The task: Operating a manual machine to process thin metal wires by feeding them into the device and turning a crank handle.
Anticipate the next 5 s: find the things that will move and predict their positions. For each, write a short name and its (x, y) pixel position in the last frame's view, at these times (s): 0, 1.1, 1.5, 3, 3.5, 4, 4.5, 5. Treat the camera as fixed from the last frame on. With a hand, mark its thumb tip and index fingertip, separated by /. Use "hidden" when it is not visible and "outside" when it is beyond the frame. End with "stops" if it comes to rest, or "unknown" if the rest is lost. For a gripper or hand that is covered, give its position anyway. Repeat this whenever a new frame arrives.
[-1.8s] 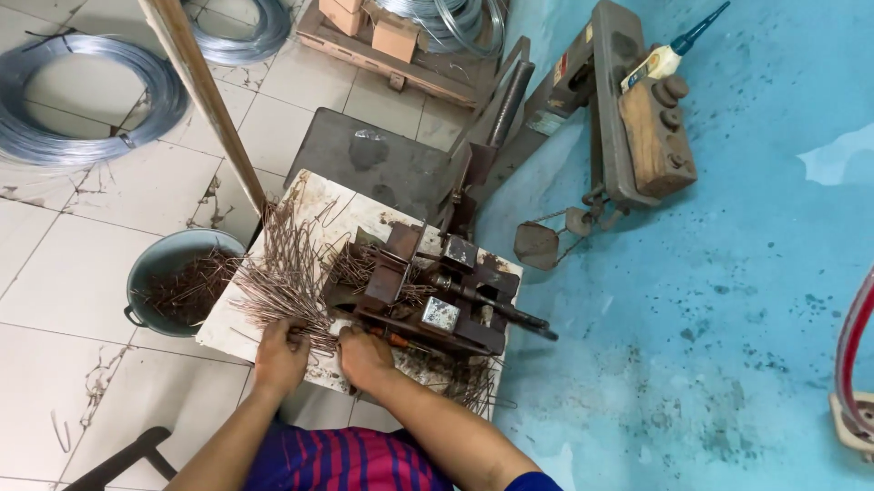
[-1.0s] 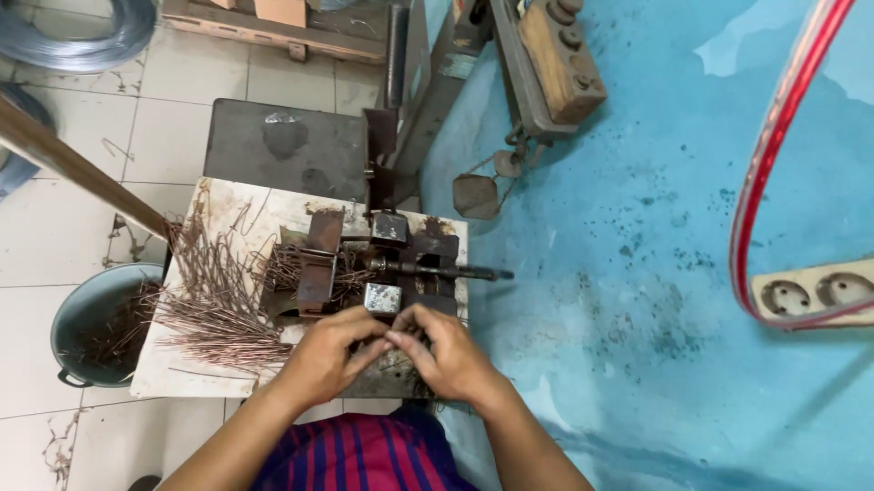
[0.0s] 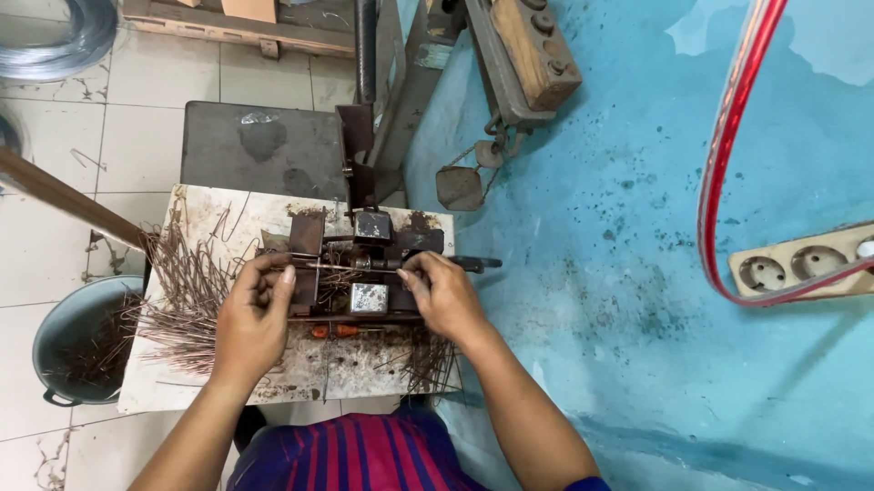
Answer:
black metal crank handle: (472, 262) (472, 262) (469, 262) (460, 316) (497, 251) (445, 263) (491, 269) (458, 296)
hinged clamp lever with black grip: (365, 75) (365, 75) (365, 75) (365, 75) (381, 173) (382, 305) stops
left hand: (288, 274)/(286, 261) (323, 279)/(329, 263) (309, 287)/(325, 270) (370, 64)/(324, 32) (430, 164)/(405, 182) (418, 362)/(397, 362) stops
right hand: (404, 274)/(405, 274) (324, 343)/(328, 318) (476, 292)/(487, 263) (455, 376)/(460, 342) (521, 254)/(533, 231) (444, 275)/(443, 277) (527, 295)/(521, 286) (461, 352)/(464, 341)

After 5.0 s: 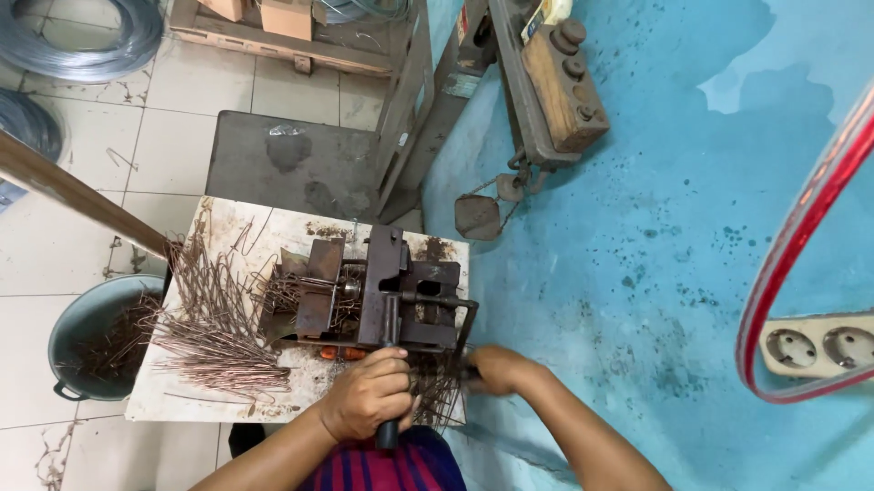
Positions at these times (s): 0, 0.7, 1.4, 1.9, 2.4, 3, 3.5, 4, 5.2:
black metal crank handle: (466, 334) (452, 302) (464, 283) (502, 306) (465, 311) (497, 360) (480, 335) stops
hinged clamp lever with black grip: (391, 341) (389, 339) (389, 342) (390, 343) (392, 341) (400, 148) (395, 115) stops
thin copper wire piece: hidden hidden hidden hidden hidden hidden hidden (261, 395) (408, 354)
left hand: (423, 406)/(396, 407) (422, 396)/(395, 405) (420, 399)/(396, 406) (424, 405)/(396, 410) (428, 407)/(406, 405) (425, 166)/(399, 148) (369, 228)/(368, 191) (259, 410)/(260, 392) (407, 341)/(403, 338)
right hand: (465, 391)/(469, 379) (454, 314)/(458, 321) (463, 268)/(462, 264) (543, 321)/(540, 296) (467, 329)/(457, 325) (471, 398)/(485, 378) (410, 394)/(430, 387) (282, 394)/(290, 386) (426, 368)/(424, 353)

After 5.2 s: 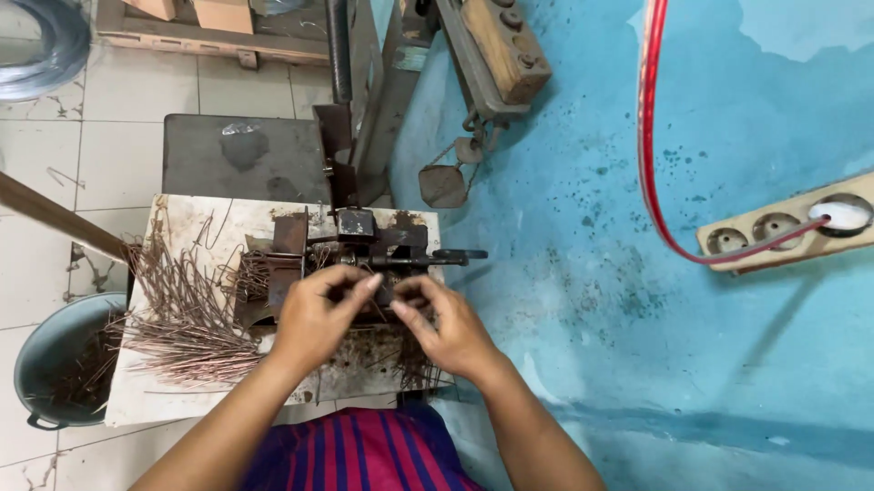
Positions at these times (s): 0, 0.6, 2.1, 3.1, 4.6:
black metal crank handle: (457, 255) (457, 255) (457, 255) (435, 227) (475, 240)
hinged clamp lever with black grip: (340, 75) (340, 75) (340, 75) (340, 75) (364, 261)
thin copper wire piece: (378, 296) (337, 273) (320, 267) (322, 255) hidden
left hand: (375, 283)/(373, 283) (299, 271)/(303, 289) (314, 277)/(313, 274) (296, 277)/(318, 242) (413, 256)/(380, 265)
right hand: (396, 305)/(394, 294) (385, 286)/(383, 284) (317, 315)/(322, 311) (436, 274)/(438, 229) (500, 235)/(509, 215)

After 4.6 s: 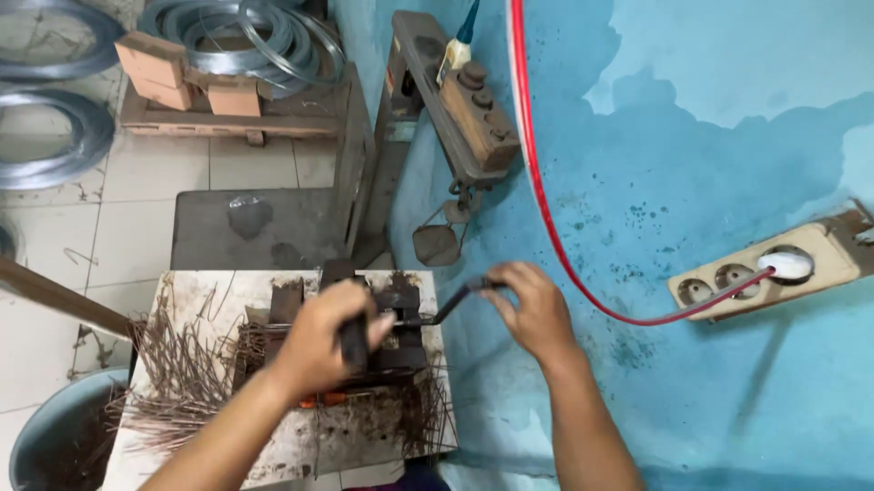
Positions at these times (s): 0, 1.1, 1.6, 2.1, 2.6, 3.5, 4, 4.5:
black metal crank handle: (453, 303) (429, 283) (446, 326) (430, 342) (426, 280) (441, 308) (463, 364) (454, 356)
hinged clamp lever with black grip: (352, 327) (357, 365) (356, 363) (356, 361) (356, 359) (360, 363) (349, 243) (332, 169)
left hand: (393, 324)/(363, 334) (390, 402)/(372, 415) (386, 398)/(365, 414) (387, 394)/(366, 411) (389, 395)/(369, 409) (392, 409)/(378, 412) (380, 231)/(352, 245) (330, 207)/(313, 168)
right hand: (480, 295)/(487, 276) (434, 253)/(440, 246) (495, 356)/(488, 351) (443, 400)/(446, 384) (435, 253)/(434, 240) (473, 312)/(471, 295) (486, 421)/(489, 410) (449, 393)/(460, 378)

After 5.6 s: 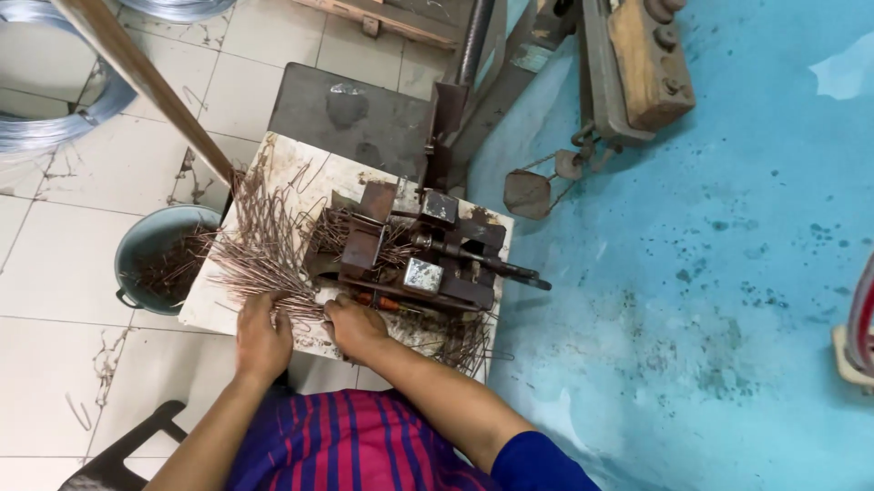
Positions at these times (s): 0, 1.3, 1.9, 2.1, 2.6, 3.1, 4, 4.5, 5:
black metal crank handle: (508, 270) (508, 270) (508, 270) (508, 270) (508, 270) (508, 270) (519, 291) (513, 279) (502, 289)
thin copper wire piece: (298, 307) (289, 307) (439, 297) (423, 285) (420, 242) (409, 239) stops
left hand: (281, 312)/(284, 293) (291, 314)/(290, 301) (445, 272)/(441, 264) (423, 261)/(422, 260) (360, 245)/(358, 228) (391, 271)/(390, 237) (375, 252)/(384, 247) (372, 253)/(391, 237) (381, 258)/(413, 205)
right hand: (322, 326)/(328, 317) (397, 332)/(396, 319) (460, 319)/(456, 312) (453, 327)/(453, 321) (474, 264)/(472, 261) (437, 248)/(436, 244) (526, 307)/(542, 289) (506, 288)/(510, 286) (496, 312)/(504, 303)

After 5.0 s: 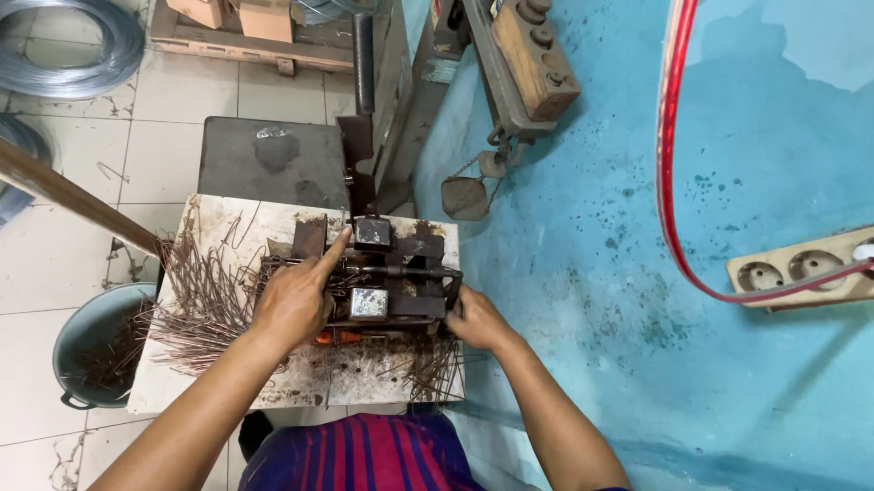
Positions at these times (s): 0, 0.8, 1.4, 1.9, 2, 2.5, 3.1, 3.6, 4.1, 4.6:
black metal crank handle: (452, 296) (475, 325) (452, 258) (483, 275) (476, 233) (467, 312) (455, 305) (456, 240) (474, 299) (488, 314)
hinged clamp lever with black grip: (363, 89) (372, 104) (379, 310) (380, 312) (382, 311) (379, 310) (380, 308) (379, 306) (381, 308) (391, 252)
left hand: (319, 296)/(339, 238) (402, 83)/(366, 58) (411, 361)/(394, 363) (413, 358)/(391, 368) (414, 358)/(389, 367) (408, 350)/(386, 364) (410, 345)/(386, 360) (410, 345)/(385, 358) (412, 352)/(392, 361) (430, 224)/(400, 236)
right hand: (450, 319)/(456, 309) (494, 385)/(485, 363) (455, 252)/(453, 252) (526, 293)/(518, 279) (510, 209)/(516, 191) (491, 376)/(488, 363) (459, 361)/(461, 345) (458, 215)/(457, 212) (482, 346)/(508, 355) (481, 352)/(502, 374)

